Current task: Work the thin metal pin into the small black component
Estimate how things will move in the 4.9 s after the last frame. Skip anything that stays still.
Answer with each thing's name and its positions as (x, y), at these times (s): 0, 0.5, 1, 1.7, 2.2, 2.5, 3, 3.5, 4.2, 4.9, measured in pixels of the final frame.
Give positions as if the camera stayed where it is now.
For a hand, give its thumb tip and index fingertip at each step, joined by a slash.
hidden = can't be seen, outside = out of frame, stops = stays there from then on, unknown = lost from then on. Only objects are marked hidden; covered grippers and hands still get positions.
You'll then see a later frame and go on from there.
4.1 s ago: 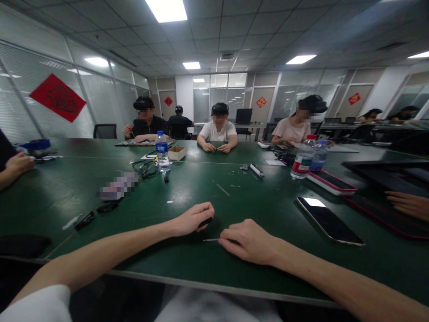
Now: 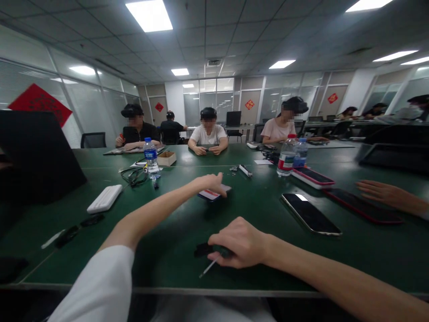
thin metal screwdriver with dark green handle: (215, 260) (245, 250) (237, 242) (240, 236) (217, 218) (216, 220) (218, 219) (221, 218) (219, 221) (218, 224)
small black component: (203, 250) (224, 234) (218, 227) (223, 222) (201, 217) (201, 227) (199, 224) (199, 220) (198, 222) (198, 225)
smartphone with lit pinkish screen: (214, 192) hidden hidden (278, 183) stops
right hand: (213, 255)/(211, 245) (233, 241)/(232, 229) (227, 232)/(227, 222) (229, 227)/(230, 218) (213, 222)/(213, 217) (211, 225)/(209, 219) (217, 226)/(217, 220) (218, 220)/(223, 224) (216, 222)/(221, 226) (215, 225)/(221, 230)

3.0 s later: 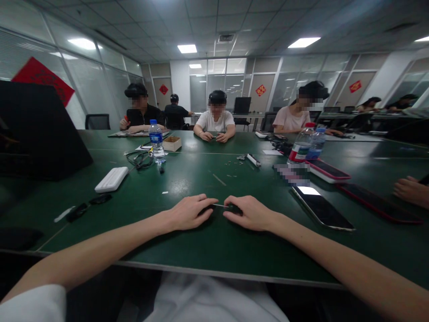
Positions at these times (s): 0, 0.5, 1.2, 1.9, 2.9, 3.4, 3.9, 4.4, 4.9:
left hand: (212, 211)/(218, 202) (212, 211)/(212, 203) (212, 211)/(210, 205) (212, 212)/(206, 210) (214, 217)/(210, 212) (213, 214)/(205, 211) (211, 218)/(205, 213) stops
right hand: (225, 214)/(225, 208) (227, 209)/(231, 212) (225, 210)/(228, 214) (224, 213)/(228, 218) stops

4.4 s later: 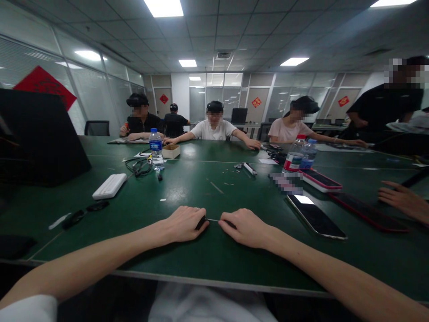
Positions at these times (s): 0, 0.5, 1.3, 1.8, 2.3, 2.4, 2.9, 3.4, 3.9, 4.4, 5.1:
thin metal screwdriver with dark green handle: (223, 222) (222, 221) (221, 227) (222, 229) (224, 225) (224, 225) (221, 226) (220, 234) (225, 224) (223, 223) (221, 228)
small black component: (200, 222) (200, 221) (200, 227) (199, 231) (200, 229) (200, 228) (201, 226) (202, 229) (201, 224) (201, 224) (201, 230)
left hand: (208, 222)/(202, 219) (209, 222)/(199, 221) (209, 231)/(200, 227) (209, 237)/(201, 231) (210, 234)/(203, 229) (210, 231)/(202, 227) (209, 226)/(199, 225) (210, 234)/(202, 229) (209, 226)/(199, 224) (208, 225)/(199, 224) (208, 231)/(199, 229)
right hand: (220, 223)/(225, 227) (220, 223)/(223, 228) (219, 227)/(226, 235) (220, 229)/(226, 238) (221, 226)/(228, 234) (220, 226)/(228, 233) (218, 226)/(226, 233) (217, 234)/(225, 244) (222, 223)/(229, 230) (219, 224)/(226, 230) (218, 228)/(226, 238)

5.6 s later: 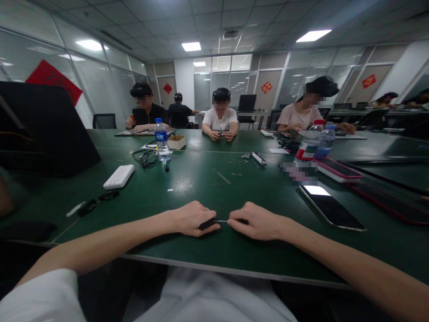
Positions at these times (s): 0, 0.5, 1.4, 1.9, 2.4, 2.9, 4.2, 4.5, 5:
thin metal screwdriver with dark green handle: (231, 221) (232, 219) (228, 223) (228, 225) (228, 225) (227, 226) (228, 226) (240, 202) (231, 217)
small black component: (207, 224) (207, 221) (209, 223) (208, 226) (209, 226) (207, 227) (207, 228) (203, 210) (206, 216)
left hand: (219, 228)/(210, 224) (218, 224)/(210, 220) (218, 226)/(207, 221) (219, 230)/(207, 224) (220, 232)/(207, 224) (219, 236)/(207, 225) (219, 239)/(206, 229) (213, 220)/(201, 215) (217, 223)/(206, 217)
right hand: (228, 224)/(237, 233) (229, 220)/(237, 227) (226, 224)/(234, 230) (226, 226)/(235, 232) (227, 227)/(236, 232) (226, 227)/(233, 233) (228, 226)/(233, 231) (237, 205)/(243, 213) (229, 218)/(236, 224)

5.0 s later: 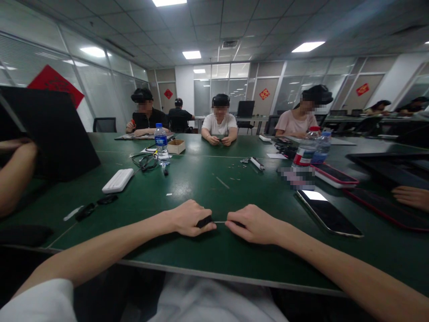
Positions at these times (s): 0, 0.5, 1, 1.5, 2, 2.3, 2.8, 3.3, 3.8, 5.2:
thin metal screwdriver with dark green handle: (229, 223) (228, 221) (227, 221) (227, 225) (227, 228) (223, 242) (229, 221) stops
small black component: (204, 221) (204, 223) (206, 222) (205, 227) (203, 230) (207, 221) stops
right hand: (227, 224)/(234, 229) (226, 223)/(233, 228) (225, 222)/(232, 229) (224, 226)/(232, 233) (225, 227)/(235, 236) (223, 238)/(234, 247) (227, 222)/(234, 228) stops

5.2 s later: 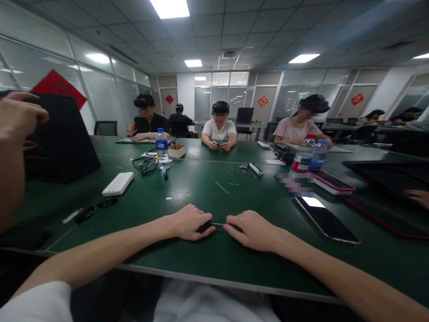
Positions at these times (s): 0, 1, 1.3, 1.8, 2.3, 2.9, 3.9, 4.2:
left hand: (213, 229)/(206, 225) (214, 229)/(206, 225) (213, 229)/(206, 225) (214, 229)/(206, 225) (214, 229)/(206, 225) (214, 227)/(204, 225) (214, 239)/(204, 232) (214, 239)/(205, 233)

